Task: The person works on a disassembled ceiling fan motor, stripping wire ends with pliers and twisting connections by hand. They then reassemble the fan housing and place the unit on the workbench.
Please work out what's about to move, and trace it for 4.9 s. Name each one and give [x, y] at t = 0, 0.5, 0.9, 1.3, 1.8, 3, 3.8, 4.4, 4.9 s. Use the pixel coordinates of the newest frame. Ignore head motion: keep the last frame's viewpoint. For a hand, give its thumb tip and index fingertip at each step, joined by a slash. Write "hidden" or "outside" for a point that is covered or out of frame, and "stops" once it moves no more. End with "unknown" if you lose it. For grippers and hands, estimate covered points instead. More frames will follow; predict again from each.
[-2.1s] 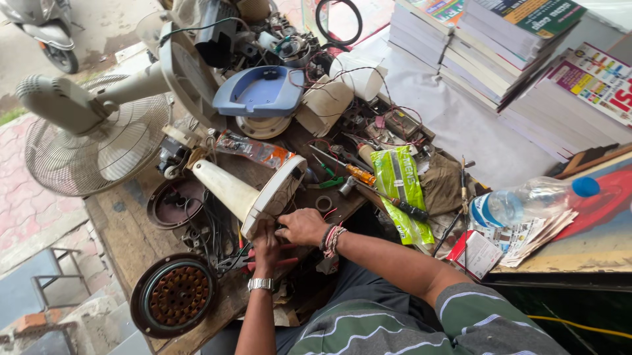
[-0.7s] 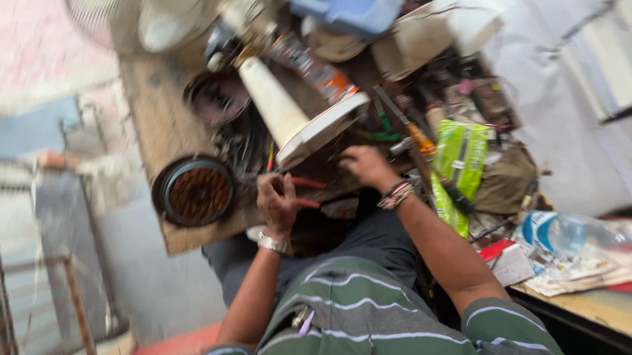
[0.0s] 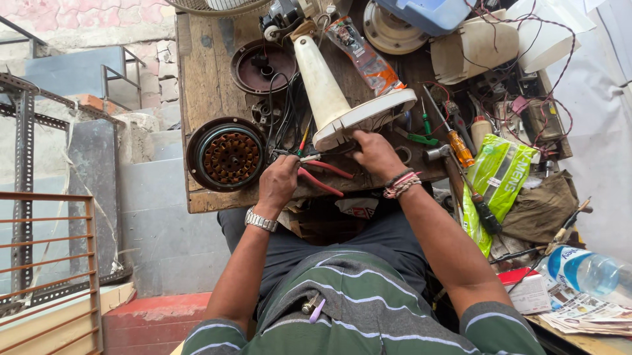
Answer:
black power cord: [280, 152] [281, 161] [278, 159] [277, 159] [276, 155] [277, 150] [293, 169] stops
thin red wire: hidden hidden hidden hidden hidden [366, 146] [366, 146] [366, 161] [367, 153]
thin yellow wire: hidden hidden hidden hidden hidden [386, 129] [384, 141] stops
left hand: [300, 163]/[297, 162] [314, 173]/[311, 170] [312, 167]/[310, 163] [313, 162]/[311, 161] [314, 157]/[310, 149] [328, 146]/[320, 141] [353, 170]/[349, 150] [365, 159]/[366, 160] [375, 164]/[377, 159]
right hand: [355, 152]/[358, 142] [350, 159]/[348, 150] [338, 157]/[337, 151] [332, 157]/[332, 148] [332, 149]/[332, 140] [402, 124]/[404, 118] [394, 144]/[413, 133] [386, 166]/[399, 153] [391, 162]/[392, 153]

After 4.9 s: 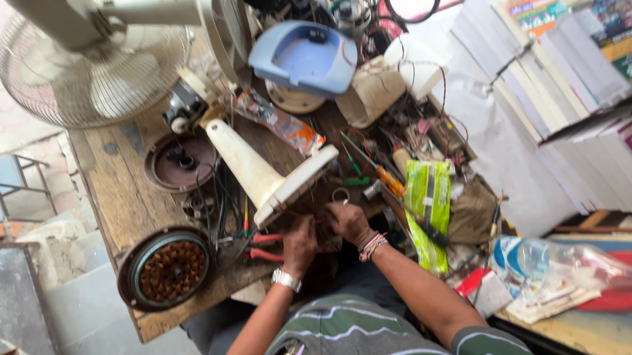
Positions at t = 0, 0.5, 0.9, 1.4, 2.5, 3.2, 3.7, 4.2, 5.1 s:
red-handled pliers: [254, 246] [254, 246] [254, 246] [254, 246] [254, 246] [254, 246] [254, 246] [268, 239] [267, 239]
thin red wire: [301, 214] [287, 206] [287, 202] [291, 206] [295, 206] [297, 215] [299, 215] [304, 210] [312, 202]
thin yellow wire: [314, 200] [309, 193] [308, 187] [310, 187] [316, 190] [318, 200] [319, 200] [321, 196] [325, 189]
left hand: [312, 222]/[312, 216] [309, 215]/[308, 209] [311, 213]/[309, 206] [313, 214]/[311, 208] [318, 216]/[316, 209] [320, 224]/[318, 217] [320, 224]/[318, 217] [315, 211]/[307, 209] [343, 215]/[341, 205]
right hand: [325, 214]/[324, 206] [317, 207]/[315, 198] [319, 204]/[316, 193] [319, 205]/[317, 195] [323, 210]/[322, 200] [325, 214]/[327, 207] [328, 216]/[328, 208] [285, 249]/[283, 243] [284, 255]/[281, 248]

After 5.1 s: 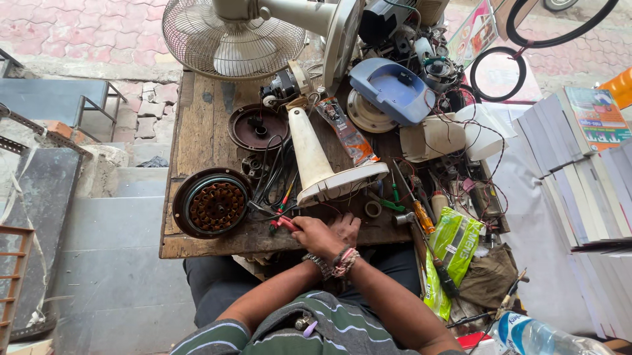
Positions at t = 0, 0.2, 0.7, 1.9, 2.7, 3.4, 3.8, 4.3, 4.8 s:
red-handled pliers: [282, 221] [276, 209] [351, 204] [332, 257] [387, 206] [375, 225] [353, 232] [355, 229] [360, 221]
black power cord: [265, 217] [260, 205] hidden [245, 205] [246, 216] stops
thin red wire: [333, 207] [332, 208] hidden [326, 209] [334, 202] [344, 195] [340, 198] [335, 202] [331, 206]
left hand: [354, 229]/[356, 220] [352, 241]/[350, 223] [356, 229]/[357, 226] [349, 242]/[347, 233] [344, 212]/[343, 208] [341, 201]/[339, 198] [345, 202]/[343, 201] [342, 206]/[341, 203] [328, 203]/[329, 207]
right hand: [293, 235]/[294, 229] [290, 230]/[287, 220] [371, 222]/[366, 222] [327, 253]/[328, 248] [400, 221]/[394, 231] [374, 243]/[370, 237] [356, 258]/[352, 245] [349, 244]/[353, 228] [371, 223]/[356, 233]

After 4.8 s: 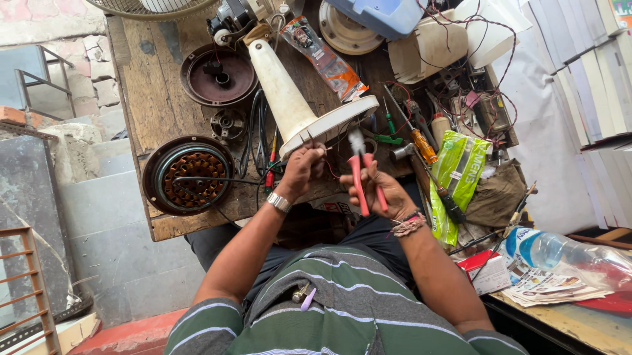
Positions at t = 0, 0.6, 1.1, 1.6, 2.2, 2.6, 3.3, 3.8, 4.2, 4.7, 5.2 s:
red-handled pliers: [360, 161] [389, 161] [377, 170] [364, 174] [353, 169] [350, 175] [363, 163] [441, 124] [434, 116] stops
thin red wire: [326, 151] [321, 153] [318, 155] [344, 153] hidden hidden [327, 151] [327, 163] [320, 159] [321, 166] [332, 160]
left hand: [322, 149]/[324, 152] [337, 176]/[342, 170] [332, 173]/[335, 167] [339, 158]/[339, 156] [338, 151]/[337, 148] [335, 153]/[335, 157] [319, 155]/[323, 155] [299, 183]/[298, 168] [323, 180]/[327, 167] [320, 179]/[322, 173] [329, 167]/[328, 162]
right hand: [373, 163]/[358, 177] [382, 173]/[375, 168] [371, 180]/[364, 178] [358, 192]/[352, 186] [345, 190]/[350, 177] [353, 186]/[342, 190] [363, 176]/[349, 179] [428, 148]/[447, 134] [373, 167]/[376, 159] [344, 159]/[349, 156] [356, 160]/[356, 156]

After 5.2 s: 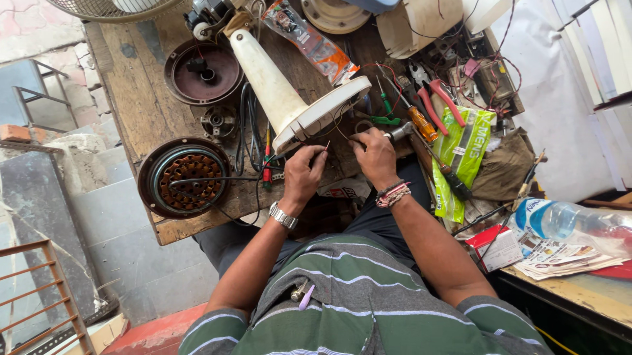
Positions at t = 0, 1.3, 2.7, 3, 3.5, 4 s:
thin red wire: [326, 147] [342, 137] [343, 131] stops
left hand: [324, 153]/[323, 149] [340, 140]/[340, 135] [343, 137]/[343, 132] [340, 137]/[340, 130] [338, 137]/[338, 131] [334, 138]/[339, 132]
right hand: [352, 144]/[353, 139] [351, 139]/[347, 132] [348, 129]/[347, 128] [351, 124]/[348, 116] [346, 134]/[346, 129] [351, 143]/[348, 128]

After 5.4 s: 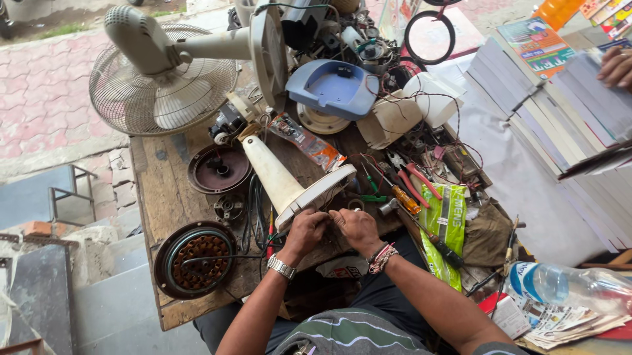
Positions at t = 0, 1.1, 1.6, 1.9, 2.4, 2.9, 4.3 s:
thin red wire: [328, 214] [330, 212] [333, 212] [332, 211] [333, 210] [334, 207] [319, 225]
left hand: [326, 224]/[329, 216] [327, 220]/[329, 214] [330, 218]/[329, 214] [330, 216]/[328, 212] [332, 215]/[330, 211] [331, 215]/[330, 209] [314, 239]/[310, 227]
right hand: [331, 214]/[343, 220] [332, 210]/[340, 213] [341, 211]/[340, 200] [338, 210]/[340, 206] [339, 208]/[338, 209] [342, 202]/[340, 200] [337, 227]/[333, 221]

